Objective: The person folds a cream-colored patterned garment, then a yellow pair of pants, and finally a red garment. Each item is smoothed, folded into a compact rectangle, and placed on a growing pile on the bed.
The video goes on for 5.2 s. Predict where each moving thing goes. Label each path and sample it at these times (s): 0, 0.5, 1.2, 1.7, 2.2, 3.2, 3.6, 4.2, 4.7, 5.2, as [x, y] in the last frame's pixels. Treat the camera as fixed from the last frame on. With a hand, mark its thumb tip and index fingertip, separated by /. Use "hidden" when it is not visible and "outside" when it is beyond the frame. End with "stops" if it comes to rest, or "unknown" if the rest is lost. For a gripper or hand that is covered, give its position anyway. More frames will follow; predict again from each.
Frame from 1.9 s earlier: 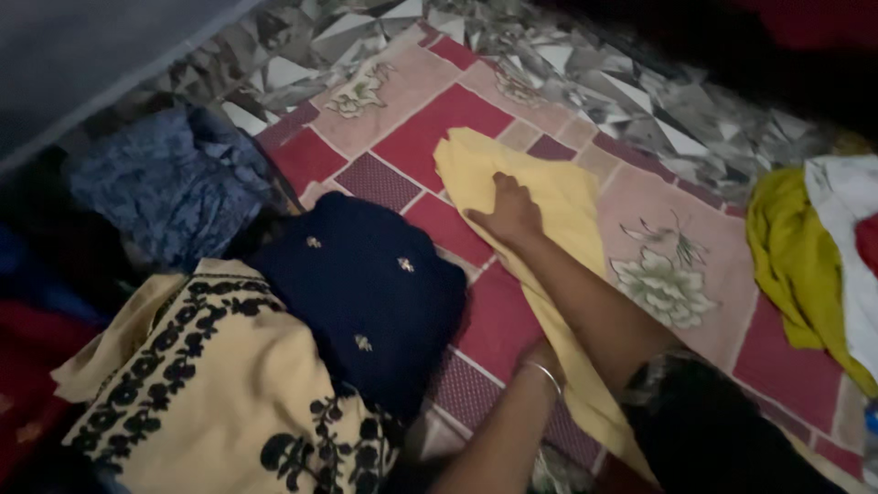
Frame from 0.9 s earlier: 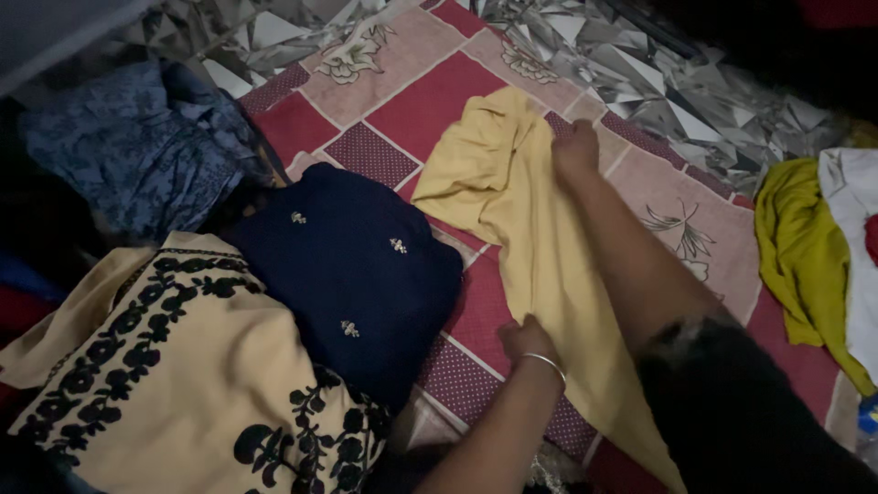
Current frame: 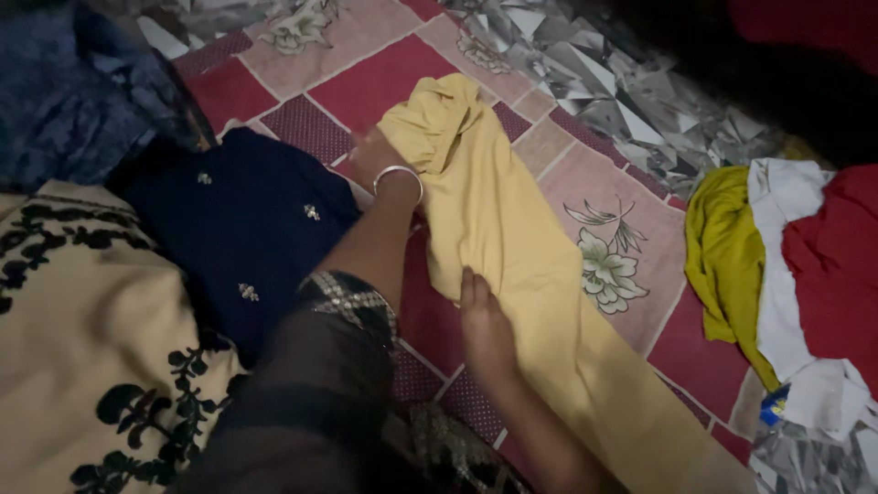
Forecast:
yellow pants: [542, 295] [514, 278] [479, 288] [462, 275] [469, 306] [502, 324] stops
left hand: [378, 148]/[373, 146] [385, 124]/[367, 104] [412, 168]/[384, 127] outside outside outside outside/[578, 474] outside outside outside
right hand: [477, 313]/[472, 273] [470, 322]/[462, 302] [456, 401]/[450, 362] outside/[707, 489] outside/[710, 492] [799, 493]/[798, 487] [648, 493]/[660, 449] outside/[647, 468] [682, 481]/[720, 465] [695, 462]/[686, 444]

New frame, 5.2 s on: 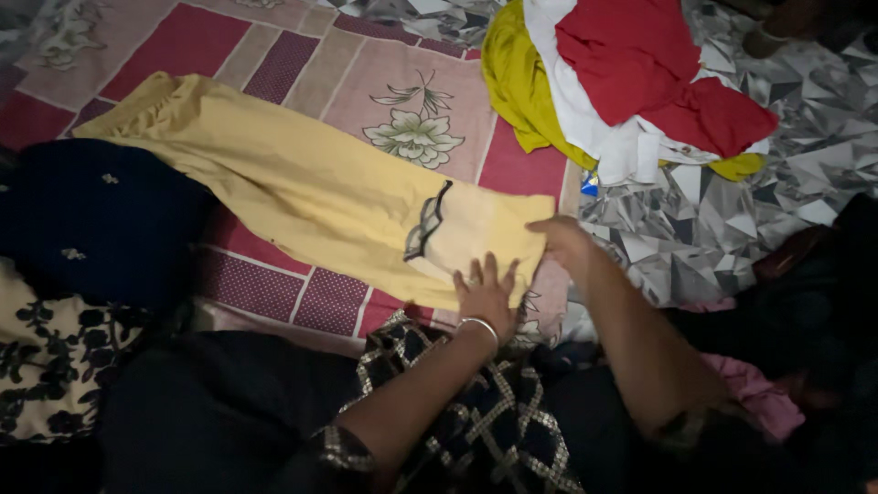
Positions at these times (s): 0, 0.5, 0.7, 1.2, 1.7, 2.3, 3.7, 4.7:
yellow pants: [329, 185] [402, 205] [373, 194] [355, 193] [352, 189] [354, 192] [401, 200] [433, 209]
left hand: [520, 313]/[516, 258] [593, 310]/[596, 281] [518, 279]/[516, 270] [432, 244]/[422, 237] [423, 258]/[392, 236] [487, 304]/[498, 295] [514, 296]/[534, 250] [450, 253]/[437, 248]
right hand: [531, 225]/[529, 220] [612, 224]/[615, 226] [550, 198]/[548, 197] [481, 206]/[490, 188] [485, 178]/[485, 165] [534, 211]/[537, 205] [559, 208]/[556, 211] [486, 241]/[487, 208]

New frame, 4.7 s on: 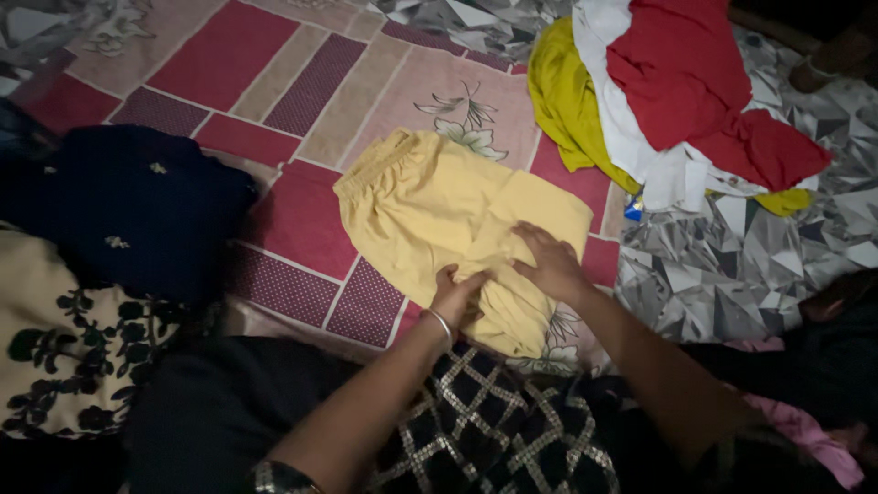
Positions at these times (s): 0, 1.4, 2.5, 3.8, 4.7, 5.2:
yellow pants: [464, 231] [445, 247] [480, 224] [431, 213] [434, 218] [438, 223]
left hand: [481, 277]/[465, 269] [377, 209]/[350, 182] [499, 285]/[486, 248] [374, 218]/[366, 223] [386, 258]/[377, 237] [394, 223]/[385, 232]
right hand: [515, 266]/[518, 232] [376, 159]/[355, 155] [545, 206]/[553, 198] [460, 171]/[471, 158] [419, 316]/[451, 286] [455, 282]/[459, 282]

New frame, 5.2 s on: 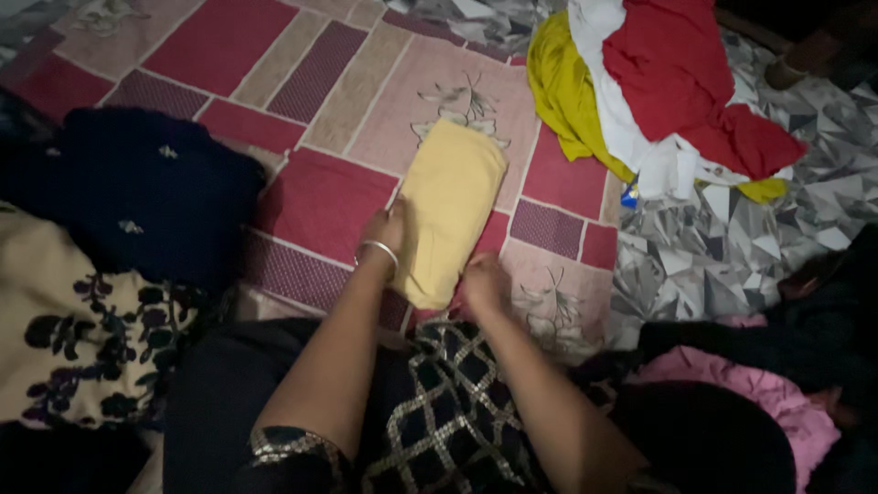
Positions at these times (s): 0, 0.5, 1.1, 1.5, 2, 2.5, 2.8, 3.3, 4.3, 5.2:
yellow pants: [447, 209] [454, 213] [443, 200] [294, 178] outside outside outside [93, 348] stops
left hand: [402, 208]/[391, 217] [443, 213]/[444, 226] [427, 218]/[396, 154] [306, 229]/[212, 165] [24, 338]/outside [41, 344]/outside [38, 315]/outside [89, 279]/[2, 243] [634, 121]/[649, 88] [640, 121]/[656, 73]
right hand: [462, 267]/[464, 268] [475, 220]/[470, 217] [454, 219]/[487, 171] [336, 207]/[343, 129] [14, 321]/outside [36, 349]/outside [55, 331]/outside [91, 306]/[40, 255] [627, 153]/[662, 100] [628, 142]/[638, 128]

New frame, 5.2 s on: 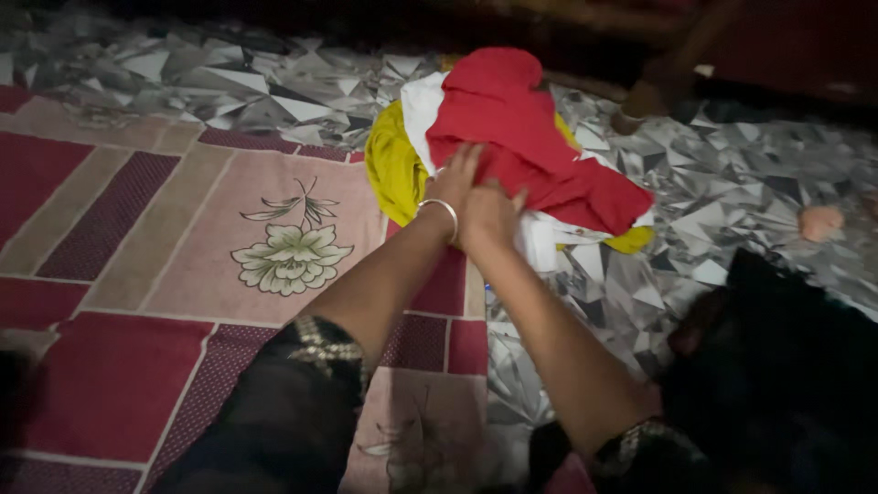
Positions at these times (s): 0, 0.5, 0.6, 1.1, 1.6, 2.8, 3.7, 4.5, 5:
red pants: [519, 140] [344, 351] [323, 379] [281, 398] [222, 441] outside outside [49, 395] [75, 408]
left hand: [477, 193]/[476, 145] [258, 381]/[263, 360] [208, 422]/[219, 402] [221, 459]/[198, 410] [183, 408]/[168, 379] outside [116, 429]/[136, 406] outside/[133, 462] [137, 364]/[150, 323]
right hand: [467, 218]/[475, 201] [251, 490]/[229, 433] outside/[170, 481] [313, 425]/[314, 386] [187, 456]/[212, 395] outside/[212, 437] [261, 438]/[273, 406] [493, 401]/[483, 395] [479, 411]/[465, 400]

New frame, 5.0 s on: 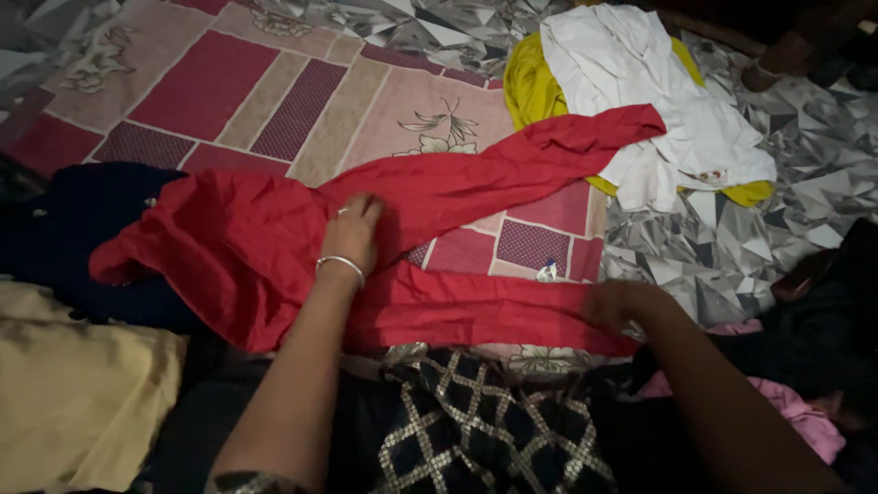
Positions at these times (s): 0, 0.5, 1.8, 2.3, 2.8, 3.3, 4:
red pants: [350, 247] [369, 238] [334, 225] [332, 230] [334, 225] [327, 232] [357, 252]
left hand: [366, 232]/[378, 202] [385, 262]/[385, 231] [239, 136]/[220, 140] [295, 152]/[281, 132] [315, 191]/[317, 185] [268, 192]/[255, 183] [243, 214]/[249, 205]
right hand: [605, 325]/[589, 316] [517, 253]/[502, 222] [702, 172]/[689, 167] [688, 192]/[693, 187] [684, 207]/[684, 205] [660, 210]/[662, 206] [588, 327]/[592, 316]

